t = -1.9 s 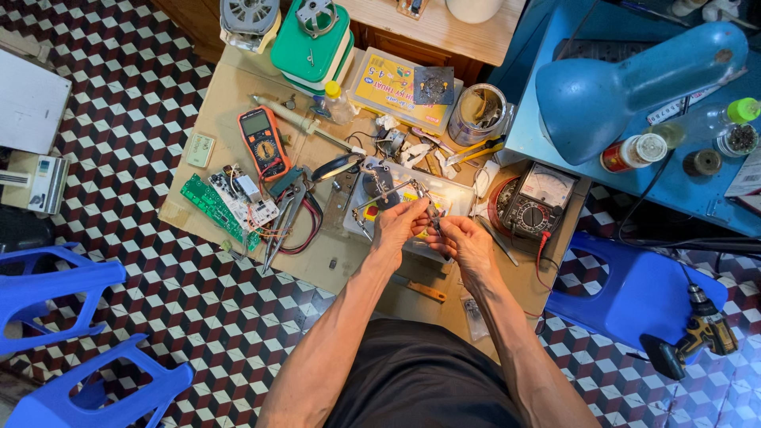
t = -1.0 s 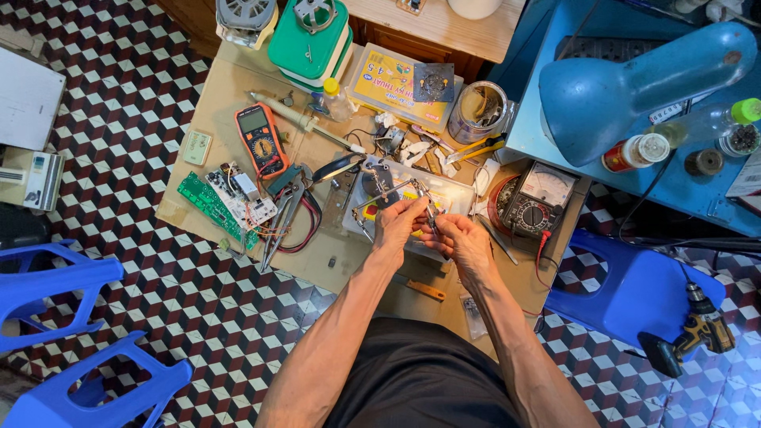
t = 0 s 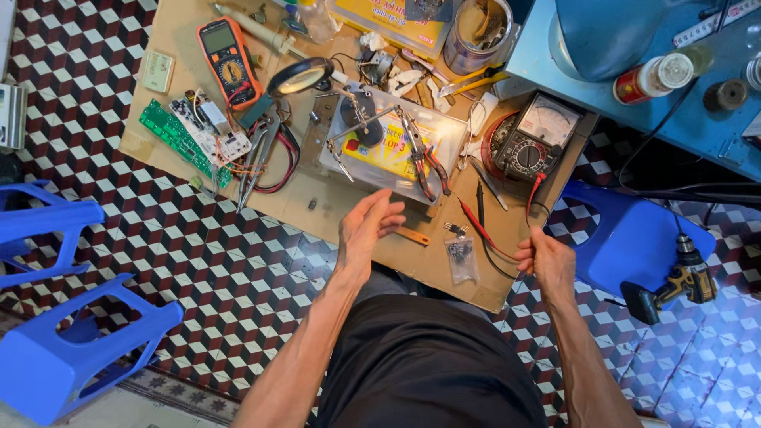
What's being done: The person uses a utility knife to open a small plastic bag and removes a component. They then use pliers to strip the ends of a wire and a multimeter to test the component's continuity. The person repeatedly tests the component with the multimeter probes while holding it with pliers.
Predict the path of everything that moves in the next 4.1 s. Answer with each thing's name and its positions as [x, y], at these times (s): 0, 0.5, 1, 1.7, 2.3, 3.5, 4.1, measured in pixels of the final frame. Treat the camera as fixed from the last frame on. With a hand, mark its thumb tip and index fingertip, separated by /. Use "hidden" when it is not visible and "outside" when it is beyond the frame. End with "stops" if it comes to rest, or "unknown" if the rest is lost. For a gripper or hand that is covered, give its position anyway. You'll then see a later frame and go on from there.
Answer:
red multimeter probe: [474, 221] [476, 211] [511, 255] [465, 240] [437, 238] [380, 212] [380, 206]
black multimeter probe: [480, 202] [484, 200] [491, 228] [457, 242] [463, 203] [433, 182] [435, 184]
left hand: [380, 203]/[387, 195] [400, 288]/[414, 287] [483, 249]/[500, 246] [459, 257]/[460, 230] [445, 248]/[450, 215] [395, 197]/[392, 193] [395, 192]/[391, 191]
right hand: [536, 229]/[521, 246] [480, 225]/[493, 221] [494, 270]/[490, 262] [461, 248]/[461, 207] [457, 244]/[447, 218] [442, 187]/[446, 182] [440, 187]/[444, 184]

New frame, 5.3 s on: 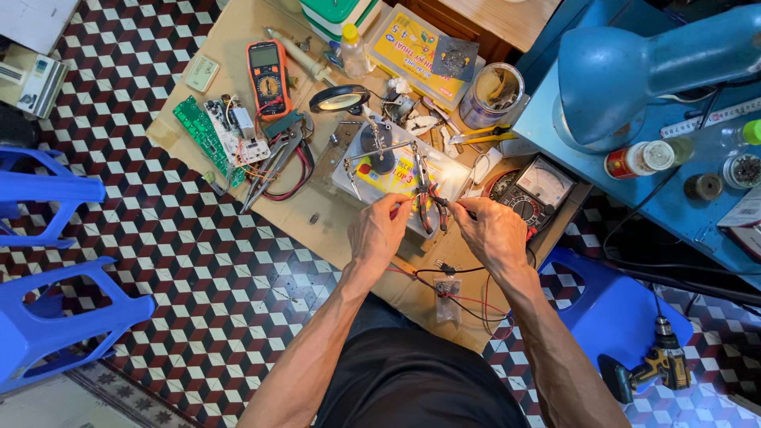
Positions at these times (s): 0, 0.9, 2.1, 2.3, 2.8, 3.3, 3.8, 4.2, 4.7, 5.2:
red multimeter probe: [396, 212] [397, 211] [410, 209] [411, 209] [400, 213] [442, 243] stops
left hand: [410, 203]/[406, 201] [411, 203]/[407, 202] [419, 206]/[411, 207] [421, 205]/[412, 206] [403, 221]/[401, 211] [437, 236]/[438, 228] [438, 232]/[437, 224] stops

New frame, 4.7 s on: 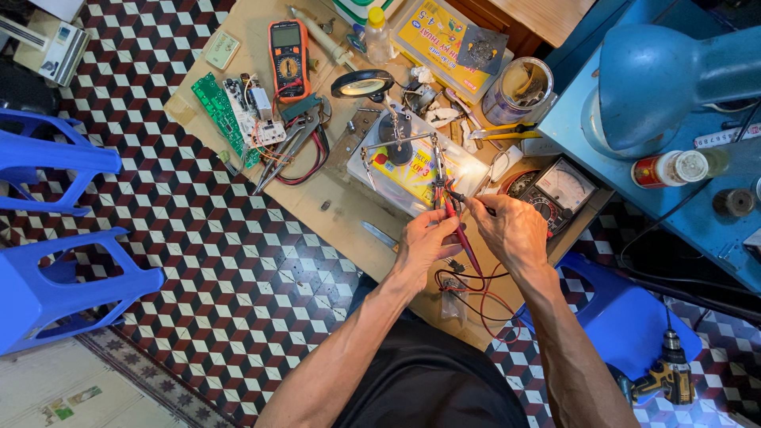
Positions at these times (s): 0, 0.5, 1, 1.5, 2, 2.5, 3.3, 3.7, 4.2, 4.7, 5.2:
red multimeter probe: [461, 235] [460, 236] [459, 240] [446, 234] [441, 261] [440, 265] [447, 274] [450, 272] [451, 218] [477, 209] [475, 194]
black multimeter probe: [464, 200] [467, 201] [475, 204] [440, 245] [429, 269] [430, 277] [437, 286] [439, 285] [445, 241] [411, 191] [417, 182]
left hand: [453, 220]/[452, 213] [453, 220]/[453, 214] [456, 228]/[457, 220] [430, 229]/[447, 239] [438, 246]/[443, 247] [437, 254]/[442, 249] [446, 263]/[450, 260] [448, 261]/[451, 257] [456, 216]/[458, 231] [411, 193]/[415, 195] [421, 185]/[417, 176]
right hand: [470, 202]/[474, 202] [473, 202]/[476, 203] [485, 210]/[486, 210] [447, 256]/[445, 248] [539, 202]/[552, 202] [547, 204]/[546, 200] [545, 201]/[541, 198] [537, 187]/[547, 193] [462, 242]/[452, 228] [482, 224]/[481, 222] [480, 206]/[481, 196]

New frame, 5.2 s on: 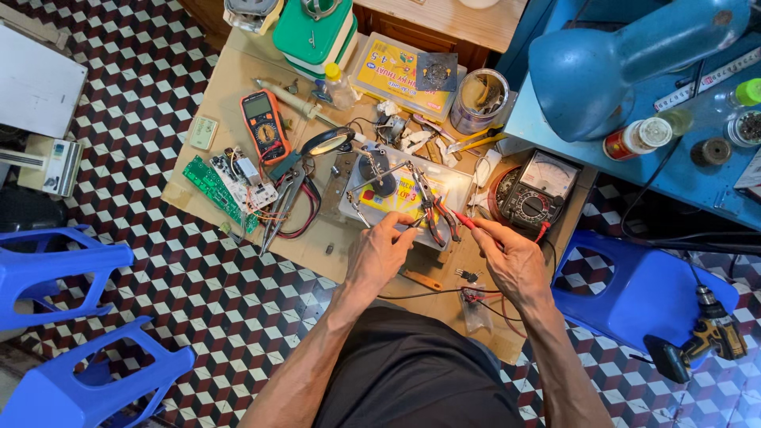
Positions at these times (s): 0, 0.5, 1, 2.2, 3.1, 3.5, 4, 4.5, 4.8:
red multimeter probe: [468, 224] [459, 221] [457, 222] stops

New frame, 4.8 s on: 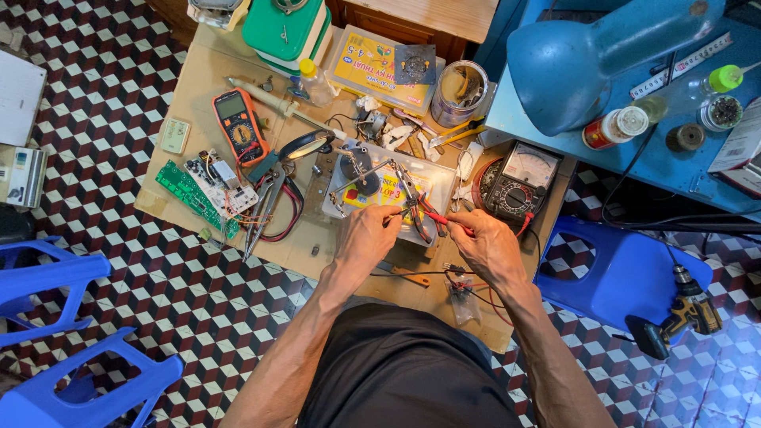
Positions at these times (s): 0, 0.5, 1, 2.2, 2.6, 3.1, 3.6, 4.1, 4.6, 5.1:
red multimeter probe: [441, 220] [440, 222] [440, 223] [440, 222] [440, 222] [441, 223] [445, 221] [443, 254] [450, 248] [453, 271]
black multimeter probe: [392, 218] [395, 217] [395, 218] [396, 218] [398, 217] [402, 214] [397, 206] [406, 259] [467, 281] [470, 269]
left hand: [397, 215]/[398, 210] [399, 216]/[400, 207] [399, 216]/[400, 208] [401, 217]/[403, 210] [404, 217]/[404, 206] [406, 215]/[403, 215] [397, 212]/[398, 194] [410, 249]/[426, 239] [451, 290]/[444, 244] [444, 275]/[455, 281]
right hand: [452, 225]/[449, 219] [448, 227]/[446, 221] [445, 229]/[444, 222] [448, 228]/[447, 221] [447, 227]/[445, 221] [446, 228]/[445, 222] [457, 229]/[454, 219] [448, 266]/[450, 257] [465, 269]/[452, 253] [467, 283]/[452, 277]

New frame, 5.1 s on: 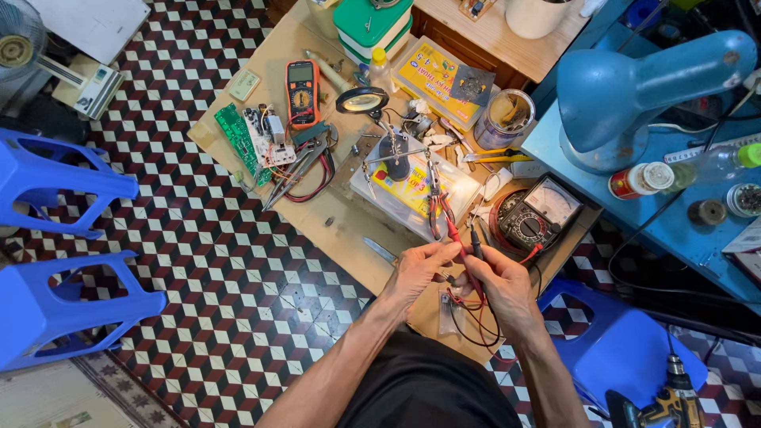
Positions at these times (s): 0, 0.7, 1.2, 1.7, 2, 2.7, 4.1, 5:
red multimeter probe: [460, 247] [445, 242] [433, 245] [436, 243] stops
black multimeter probe: [477, 247] [470, 208] [462, 210] [461, 207] [459, 208] stops
left hand: [452, 246]/[459, 260] [441, 231]/[446, 231] [431, 219]/[443, 222] [429, 213]/[435, 208] stops
right hand: [471, 258]/[458, 252] [479, 212]/[475, 220] [469, 212]/[462, 212] [468, 209]/[460, 210] [466, 209]/[458, 212] stops

